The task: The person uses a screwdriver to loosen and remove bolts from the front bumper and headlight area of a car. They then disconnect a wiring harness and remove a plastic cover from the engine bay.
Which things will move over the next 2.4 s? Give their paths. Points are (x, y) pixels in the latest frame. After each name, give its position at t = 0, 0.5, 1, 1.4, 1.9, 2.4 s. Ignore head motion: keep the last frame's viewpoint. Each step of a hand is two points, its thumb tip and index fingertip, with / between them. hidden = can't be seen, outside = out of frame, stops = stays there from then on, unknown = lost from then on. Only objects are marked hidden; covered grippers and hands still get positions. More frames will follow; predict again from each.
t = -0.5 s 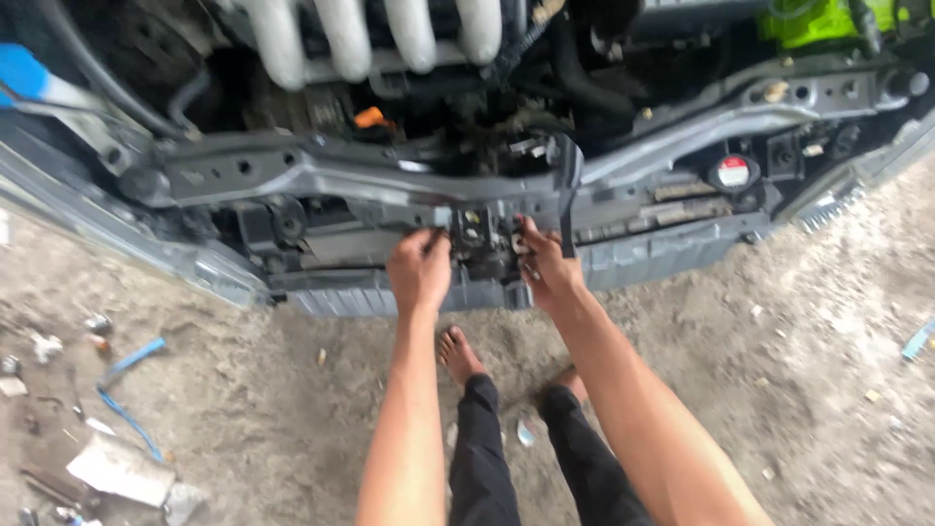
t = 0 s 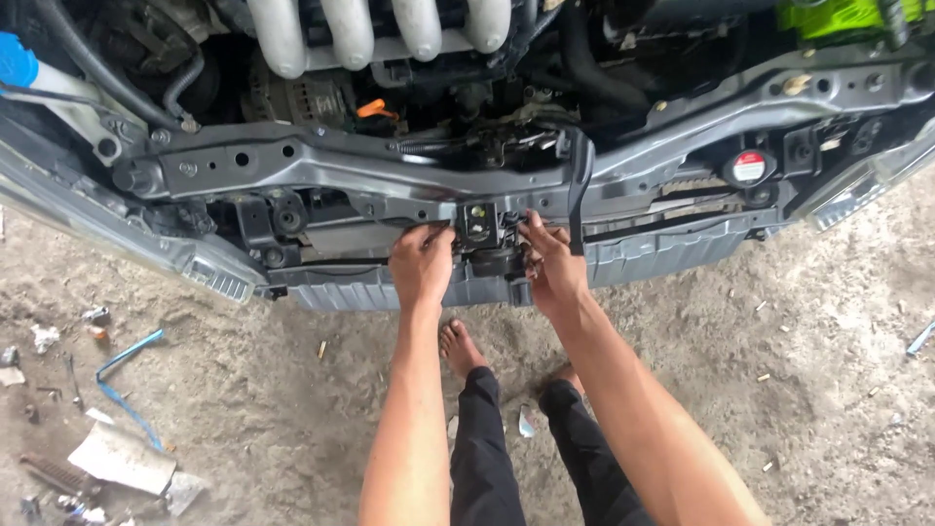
small metal bolt: (520, 221) (516, 216) (518, 230) (516, 231) (505, 231) (503, 231)
right hand: (532, 213)/(531, 229) (513, 203)/(522, 215) (518, 227)/(524, 229) (512, 232)/(527, 237) (502, 233)/(508, 230) (505, 229)/(509, 225)

